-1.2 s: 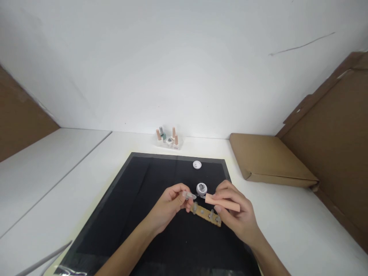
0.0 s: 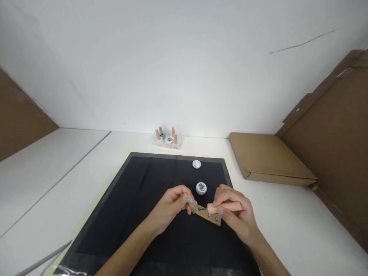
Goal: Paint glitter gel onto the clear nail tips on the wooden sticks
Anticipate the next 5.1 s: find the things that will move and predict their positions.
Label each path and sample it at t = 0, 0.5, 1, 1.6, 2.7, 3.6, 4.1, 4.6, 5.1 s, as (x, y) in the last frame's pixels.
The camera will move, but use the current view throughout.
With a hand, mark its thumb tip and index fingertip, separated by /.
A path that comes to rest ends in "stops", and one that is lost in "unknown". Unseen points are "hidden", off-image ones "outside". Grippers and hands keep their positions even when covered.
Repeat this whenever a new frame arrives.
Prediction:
peach-handled gel brush: (221, 207) (219, 206) (220, 207) (219, 210) (219, 205) (215, 201) (214, 198) (216, 186) (214, 186)
clear nail tip on metal holder: (189, 199) (190, 196) (190, 196) (191, 196) (190, 200) (189, 189) stops
left hand: (191, 196)/(192, 203) (192, 192)/(191, 200) (191, 190)/(191, 199) (192, 190)/(192, 199) (192, 194)/(193, 202) (192, 196)/(189, 194) (189, 187)/(186, 191) (187, 185)/(185, 187) (187, 185)/(185, 187)
right hand: (216, 204)/(215, 210) (215, 204)/(214, 209) (216, 205)/(213, 211) (215, 207)/(212, 212) (214, 199)/(213, 209) (212, 199)/(209, 202) (211, 193)/(209, 196) (212, 176)/(217, 187) (210, 176)/(215, 187)

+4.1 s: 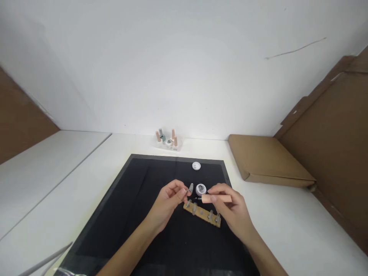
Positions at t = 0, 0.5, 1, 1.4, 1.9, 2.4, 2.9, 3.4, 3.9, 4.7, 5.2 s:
peach-handled gel brush: (214, 199) (215, 187) (214, 187) (213, 186) (214, 185) (215, 183) (217, 179) (217, 181) (216, 183) stops
clear nail tip on metal holder: (190, 189) (187, 188) (188, 188) (188, 188) (188, 187) (188, 187) (183, 184) (185, 184) (180, 191) (208, 227) (205, 217)
left hand: (189, 188)/(186, 192) (187, 186)/(185, 189) (187, 186)/(185, 189) (186, 186)/(185, 189) (187, 187)/(185, 189) (187, 186)/(185, 189) (189, 189)/(186, 184) (190, 188)/(188, 185) (189, 197)/(185, 194) (217, 231)/(212, 227) (208, 218)/(206, 216)
right hand: (211, 194)/(209, 197) (212, 178)/(216, 189) (210, 178)/(215, 188) (210, 182)/(213, 185) (213, 182)/(213, 184) (214, 182)/(214, 183) (217, 177)/(217, 179) (217, 177)/(217, 180) (218, 181)/(217, 183) stops

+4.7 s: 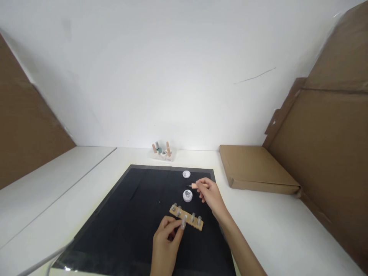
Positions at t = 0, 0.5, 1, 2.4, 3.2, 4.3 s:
clear nail tip on metal holder: (183, 222) (186, 217) (186, 213) stops
clear nail tip on metal holder: (193, 218) (193, 218) (193, 218) (193, 218) (193, 221) (172, 183)
left hand: (188, 224)/(187, 222) (186, 216)/(187, 216) (183, 217)/(186, 215) (186, 224)/(190, 216) (189, 225)/(193, 219) (171, 183)/(172, 181)
right hand: (197, 182)/(196, 185) (196, 182)/(196, 186) (195, 183)/(194, 187) (194, 182)/(194, 186) (194, 183)/(194, 187) (195, 180)/(195, 176)

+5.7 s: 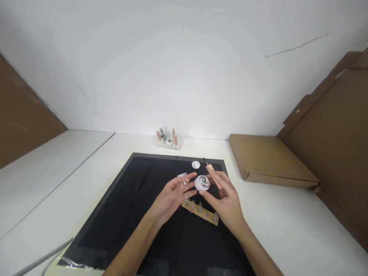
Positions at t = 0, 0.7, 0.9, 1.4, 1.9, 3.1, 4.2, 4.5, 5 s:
peach-handled gel brush: (213, 174) (222, 187) (219, 191) (214, 196) (212, 196) (213, 188) (211, 188) stops
clear nail tip on metal holder: (183, 177) (179, 179) (178, 179) (176, 178) (182, 180) (186, 185) (190, 191) stops
small white jar of glitter gel: (202, 183) (192, 187) (192, 186) (190, 184) (194, 185) (196, 184) (199, 185) stops
left hand: (186, 184)/(190, 182) (181, 186)/(185, 183) (181, 185)/(184, 182) (181, 183)/(185, 180) (187, 187)/(189, 185) (192, 192)/(193, 188) (198, 197)/(198, 194) stops
right hand: (204, 188)/(206, 167) (217, 193)/(216, 176) (216, 194)/(213, 182) (212, 197)/(211, 193) (209, 195)/(207, 194) (208, 183)/(216, 193) (211, 183)/(217, 194) stops

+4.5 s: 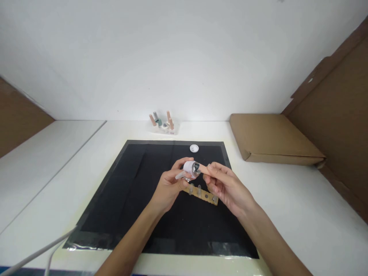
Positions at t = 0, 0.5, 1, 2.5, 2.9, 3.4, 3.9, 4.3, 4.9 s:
peach-handled gel brush: (205, 170) (206, 169) (205, 170) (212, 163) (212, 163) (212, 163) (204, 167) (199, 173) (198, 173)
clear nail tip on metal holder: (182, 176) (181, 174) (179, 171) (170, 155) (175, 161) (171, 159) (177, 164) (183, 171) (182, 171)
small white jar of glitter gel: (192, 169) (193, 170) (191, 170) (179, 161) (179, 168) (176, 166) (174, 164) stops
left hand: (191, 181)/(193, 178) (190, 181)/(190, 178) (185, 176)/(187, 176) (175, 161)/(176, 159) (180, 164)/(179, 165) (177, 163)/(176, 163) (182, 168)/(182, 163) (188, 176)/(186, 172) (188, 178)/(186, 177)
right hand: (206, 165)/(213, 176) (208, 165)/(212, 175) (206, 167)/(211, 173) (215, 159)/(222, 170) (215, 158)/(222, 169) (214, 158)/(221, 169) (207, 162)/(212, 171) (196, 173)/(200, 174) (196, 176)/(197, 176)

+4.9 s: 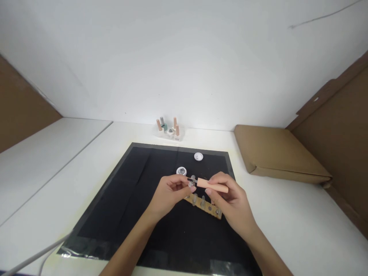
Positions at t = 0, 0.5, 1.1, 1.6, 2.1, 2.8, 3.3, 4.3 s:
peach-handled gel brush: (209, 185) (220, 179) (220, 185) (218, 188) (219, 191) (222, 191) stops
clear nail tip on metal holder: (192, 181) (192, 182) (192, 180) (195, 184) (195, 184) (196, 185) (196, 187) (196, 191)
right hand: (207, 188)/(209, 188) (217, 184)/(218, 182) (219, 181)/(220, 184) (216, 186)/(218, 189) (216, 187)/(219, 193) (219, 188)/(221, 194) (220, 188)/(223, 194) (218, 186)/(216, 191)

